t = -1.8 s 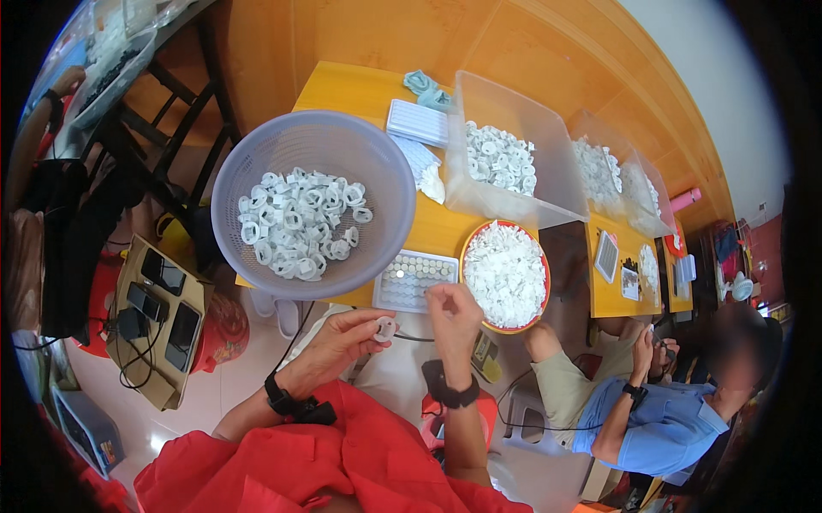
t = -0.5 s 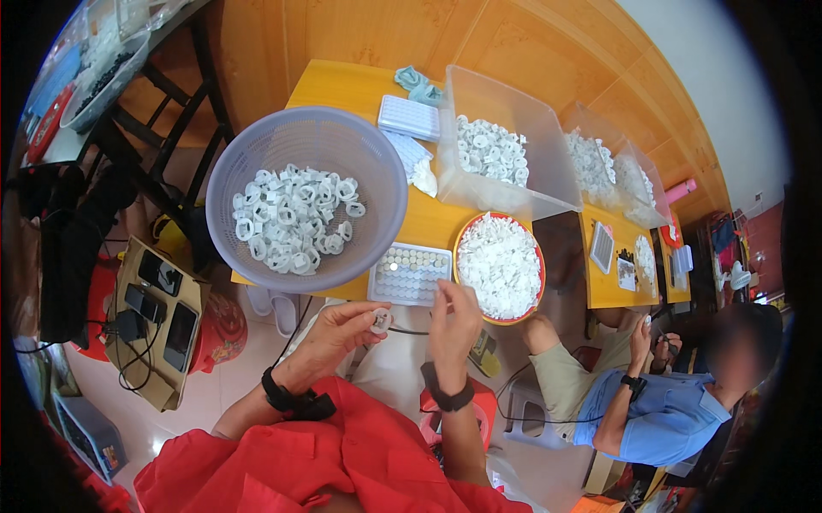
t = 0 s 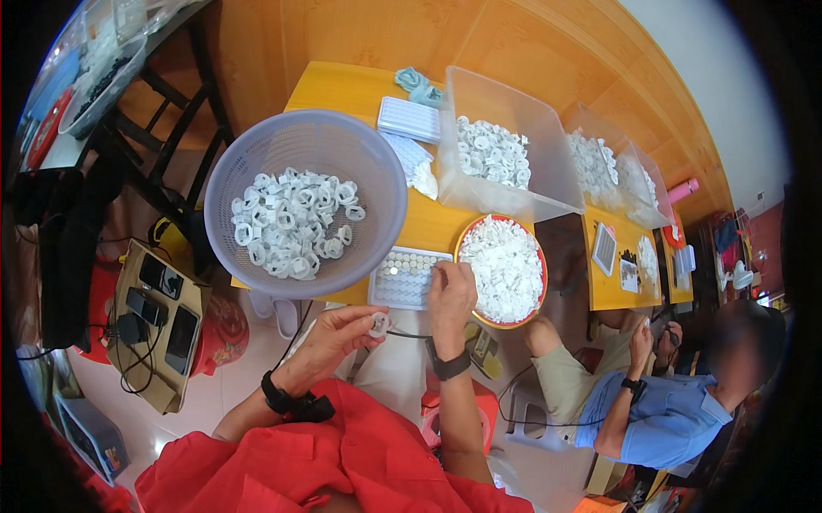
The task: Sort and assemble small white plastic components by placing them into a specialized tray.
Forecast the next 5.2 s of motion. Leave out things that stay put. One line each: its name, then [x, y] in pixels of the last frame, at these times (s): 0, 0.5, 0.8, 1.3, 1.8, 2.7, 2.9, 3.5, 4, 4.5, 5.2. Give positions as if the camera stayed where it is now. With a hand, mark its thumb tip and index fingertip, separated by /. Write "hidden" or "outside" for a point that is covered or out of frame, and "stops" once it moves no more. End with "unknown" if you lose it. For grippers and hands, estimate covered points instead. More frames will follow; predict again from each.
left hand: [369, 319]/[383, 310] [372, 324]/[386, 313] [373, 325]/[387, 316] [371, 326]/[384, 317] [373, 323]/[390, 313] [374, 330]/[387, 319] [376, 327]/[389, 319] [379, 330]/[392, 320] [376, 326]/[392, 318] [384, 331]/[398, 323] [355, 323]/[369, 317]
right hand: [440, 273]/[441, 267] [439, 274]/[439, 268] [443, 271]/[442, 267] [436, 270]/[435, 265] [398, 333]/[401, 328] [389, 337]/[388, 332] [392, 335]/[395, 331] [392, 336]/[393, 328] [394, 333]/[398, 327] [393, 333]/[405, 323] [500, 291]/[505, 283]

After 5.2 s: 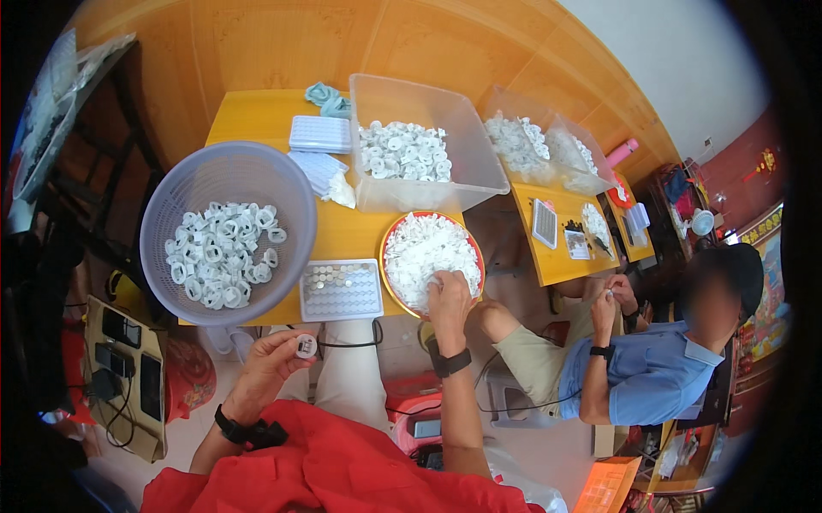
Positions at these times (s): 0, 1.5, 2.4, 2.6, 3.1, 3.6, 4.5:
white plastic ring housing: [306, 346] [319, 347] [319, 358] [320, 359] [322, 360] [329, 352] [326, 351]
small white plastic cover: hidden [355, 332] [322, 354] [323, 355] hidden hidden hidden
left hand: [292, 341]/[306, 334] [306, 341]/[322, 333] [310, 348]/[326, 342] [312, 348]/[328, 341] [315, 352]/[329, 344] [323, 350]/[332, 343] [320, 352]/[323, 343]
right hand: [436, 285]/[439, 276] [361, 332]/[359, 317] [331, 357]/[326, 347] [331, 357]/[328, 347] [330, 358]/[328, 350] [342, 352]/[344, 342] [327, 354]/[330, 348]

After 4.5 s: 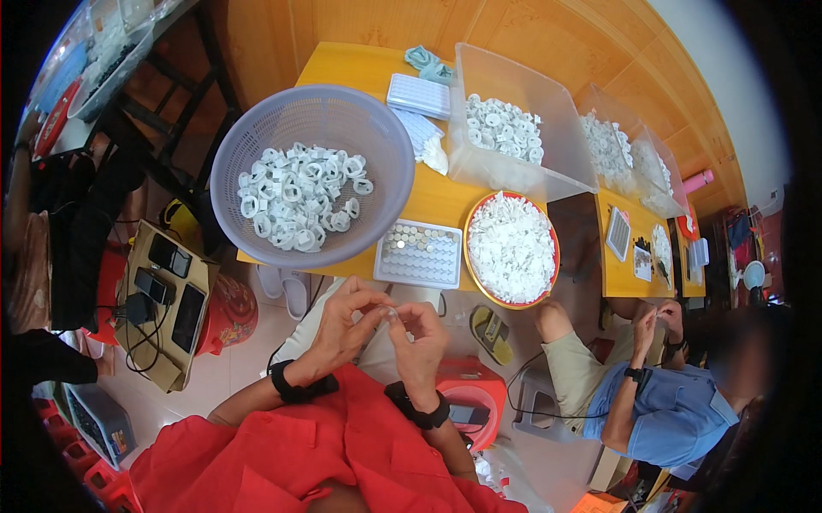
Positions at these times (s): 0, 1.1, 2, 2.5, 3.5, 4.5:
white plastic ring housing: [392, 314] [395, 315] [404, 306] [416, 288] hidden hidden
left hand: [385, 313]/[391, 305] [382, 326]/[393, 309] [391, 315]/[394, 307] [388, 313]/[389, 293] [350, 312]/[357, 302] [360, 307]/[379, 291]
right hand: [391, 317]/[396, 311] [406, 319]/[404, 308] [407, 321]/[413, 318] [426, 299]/[430, 301] [371, 208]/[364, 207] [380, 317]/[379, 307]

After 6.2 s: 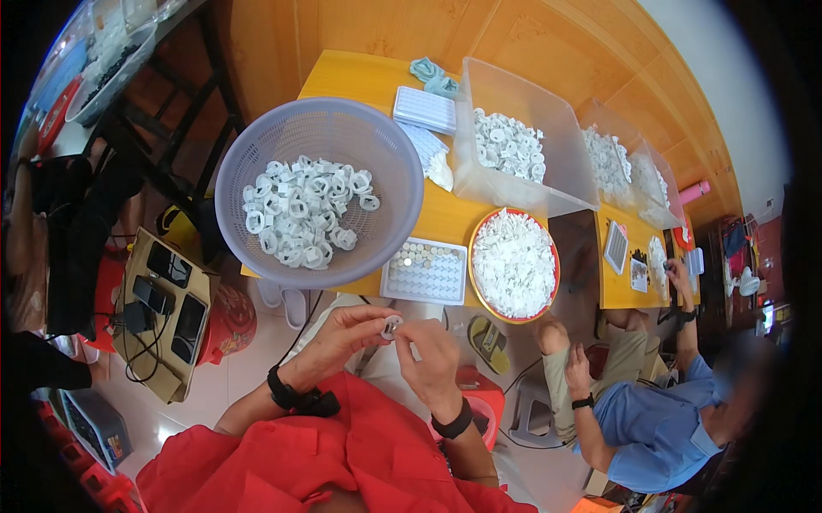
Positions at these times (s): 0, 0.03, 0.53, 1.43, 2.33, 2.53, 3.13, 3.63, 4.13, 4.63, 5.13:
right hand: [402, 334]/[402, 331] [402, 334]/[402, 332] [399, 336]/[396, 328] [433, 289]/[435, 280] [403, 324]/[406, 316] [402, 331]/[403, 325] [402, 335]/[403, 329] [401, 335]/[402, 334] [405, 334]/[406, 329] [403, 336]/[404, 331] [400, 338]/[405, 332]

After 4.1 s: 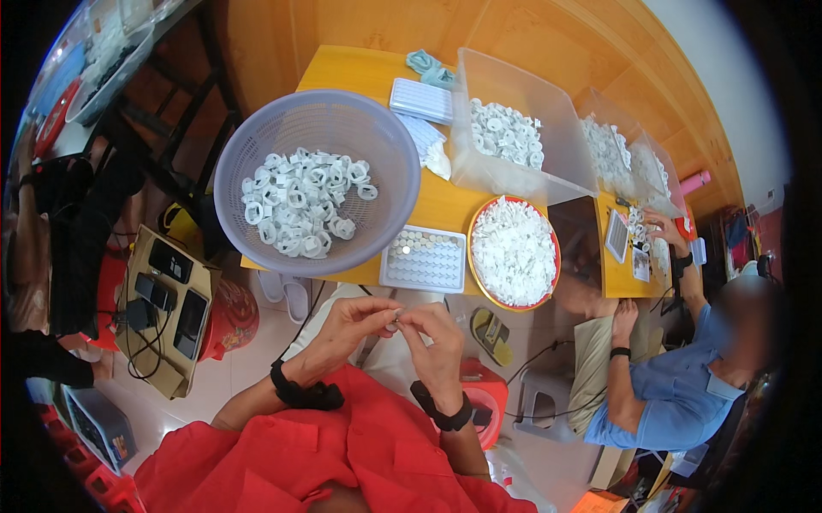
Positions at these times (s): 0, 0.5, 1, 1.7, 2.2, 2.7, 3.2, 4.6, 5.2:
small white plastic cover: hidden hidden hidden hidden hidden hidden hidden [467, 279] [433, 289]
left hand: [389, 314]/[402, 309] [391, 317]/[405, 311] [394, 321]/[406, 313] [389, 324]/[403, 315] [391, 319]/[402, 315] [375, 304]/[386, 299] stops
right hand: [405, 323]/[406, 317] [403, 325]/[403, 320] [400, 327]/[405, 321] [401, 323]/[409, 315] [399, 327]/[408, 312] [503, 287]/[505, 282] [527, 271]/[529, 263] [473, 281]/[472, 266] [440, 290]/[438, 282]

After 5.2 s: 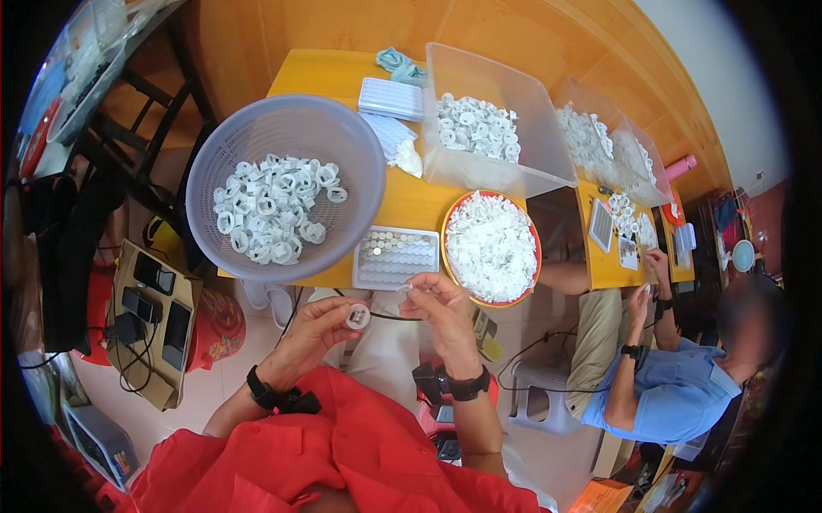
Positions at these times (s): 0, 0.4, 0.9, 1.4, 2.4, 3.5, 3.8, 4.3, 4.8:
white plastic ring housing: [357, 317] [359, 319] [362, 321] [365, 330] [366, 331] [376, 323] stops
small white plastic cover: [406, 290] [401, 305] [384, 316] [367, 327] hidden hidden hidden hidden hidden
left hand: [345, 309]/[358, 304] [345, 310]/[361, 305] [349, 311]/[366, 307] [356, 314]/[373, 312] [359, 315]/[375, 314] [372, 324]/[380, 315] [373, 326]/[377, 317] [367, 323]/[372, 316] [362, 327]/[370, 311]
right hand: [413, 290]/[411, 283] [414, 304]/[409, 296] [392, 322]/[388, 307] [378, 333]/[371, 319] [379, 330]/[374, 323] [386, 324]/[388, 318] [380, 327]/[382, 322] [373, 325]/[378, 320] [382, 323]/[382, 314]

